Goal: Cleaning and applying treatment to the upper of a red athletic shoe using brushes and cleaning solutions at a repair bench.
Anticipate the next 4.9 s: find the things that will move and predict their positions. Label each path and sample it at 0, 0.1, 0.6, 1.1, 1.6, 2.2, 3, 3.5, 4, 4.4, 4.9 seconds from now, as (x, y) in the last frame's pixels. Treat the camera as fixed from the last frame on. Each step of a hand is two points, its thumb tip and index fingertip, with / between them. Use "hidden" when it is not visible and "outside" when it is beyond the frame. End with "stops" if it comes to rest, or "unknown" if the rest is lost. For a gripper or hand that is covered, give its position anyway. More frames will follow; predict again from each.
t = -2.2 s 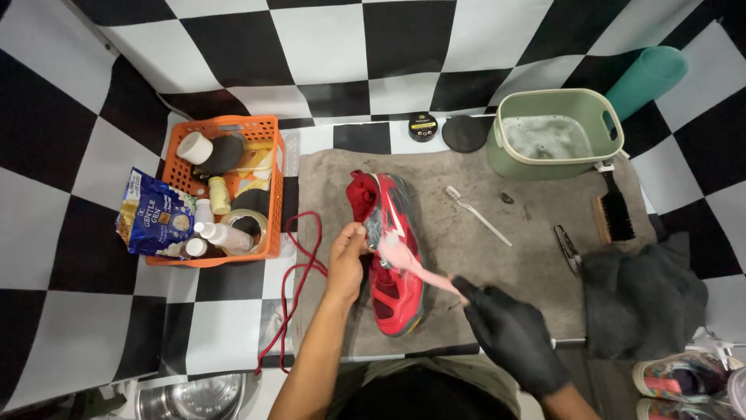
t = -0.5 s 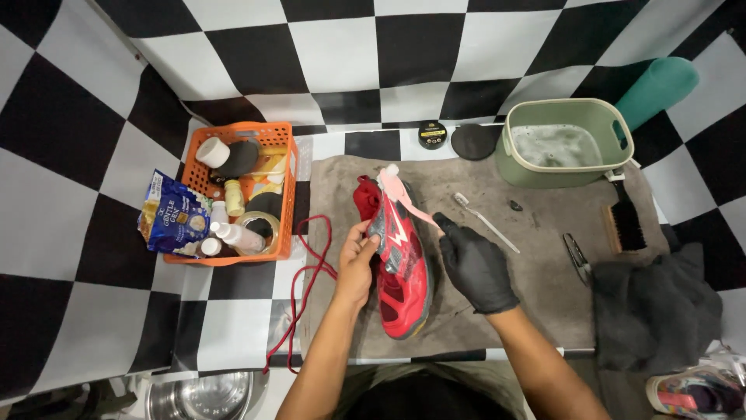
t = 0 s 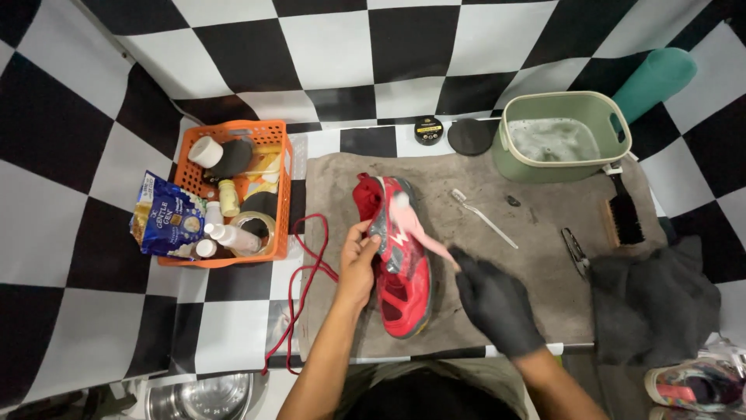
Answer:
red athletic shoe: (399, 257) (398, 256) (400, 256) (393, 257) (397, 255) (397, 254) (406, 209) stops
pink long-handled brush: (434, 245) (424, 217) (449, 276) (427, 244) (431, 250) (515, 267) (584, 159) (517, 215) (447, 273) (428, 261) (427, 266)
left hand: (377, 237)/(376, 225) (378, 234)/(377, 224) (379, 236)/(375, 225) (366, 238)/(363, 225) (374, 236)/(371, 227) (377, 225)/(376, 218) (368, 210)/(365, 201) (378, 253)/(366, 218) (395, 288)/(371, 212) stops
right hand: (460, 276)/(452, 247) (447, 243)/(440, 218) (477, 313)/(471, 281) (450, 270)/(444, 250) (458, 284)/(451, 251) (563, 304)/(554, 277) (612, 176)/(601, 165) (550, 243)/(543, 219) (484, 296)/(467, 270) (457, 279)/(440, 258) (459, 288)/(444, 267)

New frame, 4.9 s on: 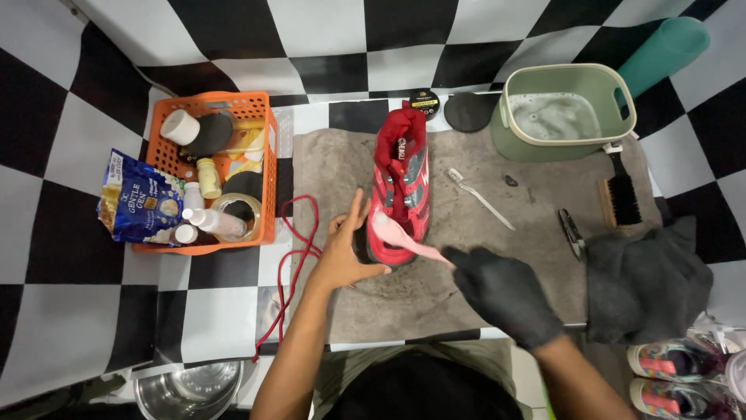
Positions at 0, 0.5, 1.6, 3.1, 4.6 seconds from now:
pink long-handled brush: (424, 250) (426, 254) (435, 278) (457, 261) (445, 269)
left hand: (389, 273)/(359, 191) (390, 270)/(358, 192) (383, 271)/(363, 196) (391, 272)/(367, 198) (392, 272)/(378, 205)
right hand: (458, 272)/(441, 250) (460, 282)/(445, 252) (474, 312)/(454, 288) (482, 289)/(474, 267) (461, 302)/(456, 272)

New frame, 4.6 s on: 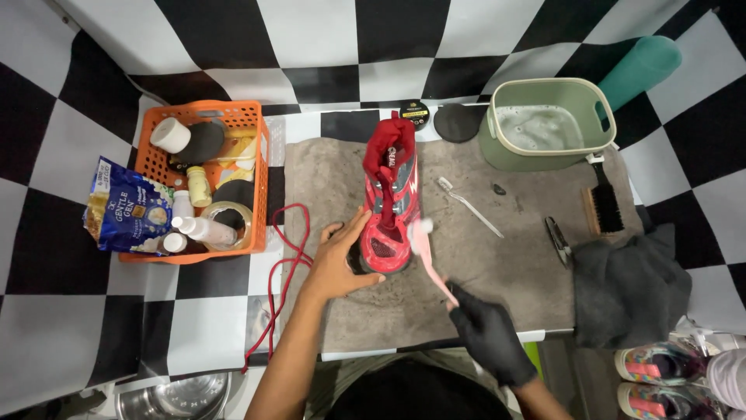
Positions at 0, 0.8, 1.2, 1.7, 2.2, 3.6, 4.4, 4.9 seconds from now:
red athletic shoe: (390, 196) (389, 196) (388, 195) (391, 196) (389, 195) (396, 201) (413, 189) (395, 198)
pink long-handled brush: (436, 276) (434, 252) (433, 270) (432, 293) (423, 254) (577, 247) (613, 155) (564, 127)
left hand: (384, 279)/(369, 213) (380, 284)/(368, 214) (383, 280)/(368, 212) (383, 280)/(368, 213) (382, 280)/(368, 213) (419, 172)/(408, 142) (398, 187)/(382, 163) (401, 146)/(367, 168)
right hand: (452, 308)/(447, 279) (441, 268)/(441, 253) (447, 298)/(442, 271) (448, 323)/(443, 295) (434, 281)/(432, 258) (570, 289)/(576, 273) (638, 185)/(635, 161) (584, 124)/(589, 141)

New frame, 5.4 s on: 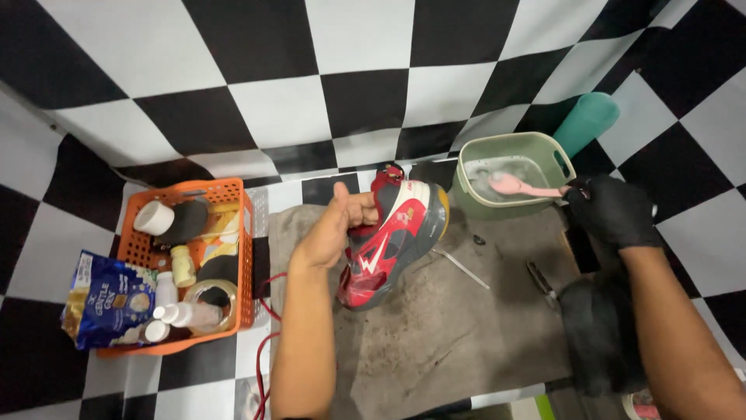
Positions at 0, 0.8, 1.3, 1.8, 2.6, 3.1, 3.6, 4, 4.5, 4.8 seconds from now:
red athletic shoe: (392, 237) (378, 207) (377, 207) (374, 206) (375, 206) (371, 204) stops
pink long-handled brush: (542, 191) (534, 205) (441, 251) (420, 258) (415, 251) (406, 267) (402, 272) (416, 286) (421, 266) (415, 260)
left hand: (336, 184)/(399, 214) (333, 170)/(365, 166) (329, 167)/(369, 163) (315, 168)/(362, 163) (312, 166)/(370, 157) (302, 161)/(359, 158) (297, 161)/(361, 158) (297, 163)/(363, 156) (297, 165)/(364, 160) (303, 161)/(356, 155)
right hand: (565, 189)/(565, 193) (558, 219)/(551, 230) (463, 282)/(454, 261) (436, 291)/(430, 260) (433, 288)/(429, 256) (424, 305)/(421, 277) (422, 307)/(418, 281) (435, 318)/(430, 290) (436, 299)/(434, 270) (430, 296)/(427, 265)

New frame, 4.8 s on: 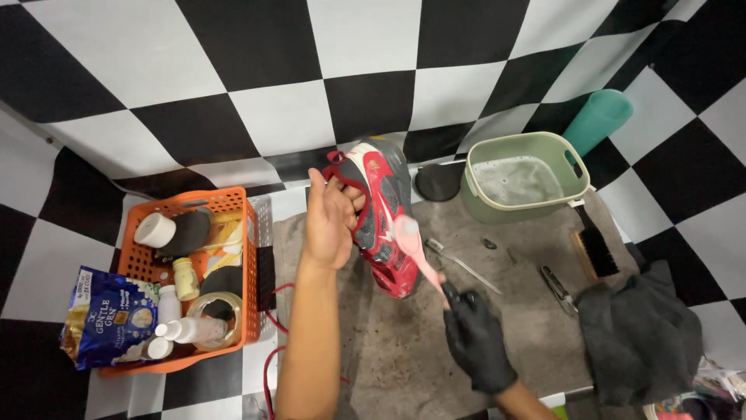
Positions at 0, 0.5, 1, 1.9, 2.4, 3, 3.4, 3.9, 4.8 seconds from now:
red athletic shoe: (380, 216) (381, 217) (387, 220) (387, 222) (356, 286) (344, 256) (344, 229) (361, 202) (363, 188)
pink long-handled brush: (428, 270) (426, 282) (426, 276) (504, 307) (570, 283) (572, 277) stops
clear white toothbrush: (465, 267) (465, 267) (465, 267) (465, 267) (465, 267) (459, 267) (518, 176) (529, 163) (454, 131)
left hand: (312, 173)/(366, 163) (305, 176)/(364, 178) (308, 183)/(366, 192) (295, 202)/(372, 194) (235, 304)/(303, 248) (299, 248)/(325, 250) (322, 196)/(322, 208) (314, 165)/(353, 172) (295, 162)/(347, 157)
right hand: (446, 308)/(442, 276) (445, 320)/(440, 291) (445, 316)/(441, 285) (518, 342)/(514, 313) (582, 305)/(578, 276) (474, 288)/(472, 271) (533, 183)/(532, 181) (547, 169)/(544, 164) (500, 149)/(503, 132)

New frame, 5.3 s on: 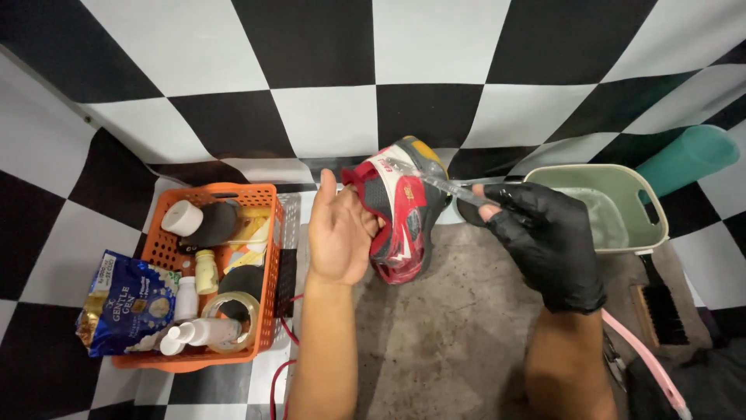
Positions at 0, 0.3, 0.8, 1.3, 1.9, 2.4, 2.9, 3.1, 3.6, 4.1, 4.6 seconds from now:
red athletic shoe: (400, 208) (398, 212) (411, 226) (407, 222) (401, 218) (400, 215) (393, 215) (391, 215) (402, 221) (402, 224) (409, 225)
clear white toothbrush: (443, 184) (443, 197) (452, 215) (460, 202) (449, 199) (448, 206) (449, 220) (449, 206) (467, 186) (580, 151) (549, 200)
left hand: (322, 167)/(388, 177) (320, 167)/(384, 179) (333, 173)/(399, 193) (327, 176)/(395, 191) (318, 171)/(382, 186) (314, 173)/(378, 185) (307, 172)/(378, 182) (296, 170)/(379, 185) (313, 177)/(390, 191) (336, 187)/(367, 196) (339, 191)/(393, 196)
right hand: (472, 206)/(481, 183) (476, 203)/(471, 194) (489, 220)/(488, 202) (503, 219)/(500, 201) (484, 211)/(492, 206) (480, 210)/(486, 208) (481, 220)/(491, 220) (480, 204)/(488, 205) (493, 197)/(502, 185) (629, 180)/(617, 158) (557, 207)/(553, 198)

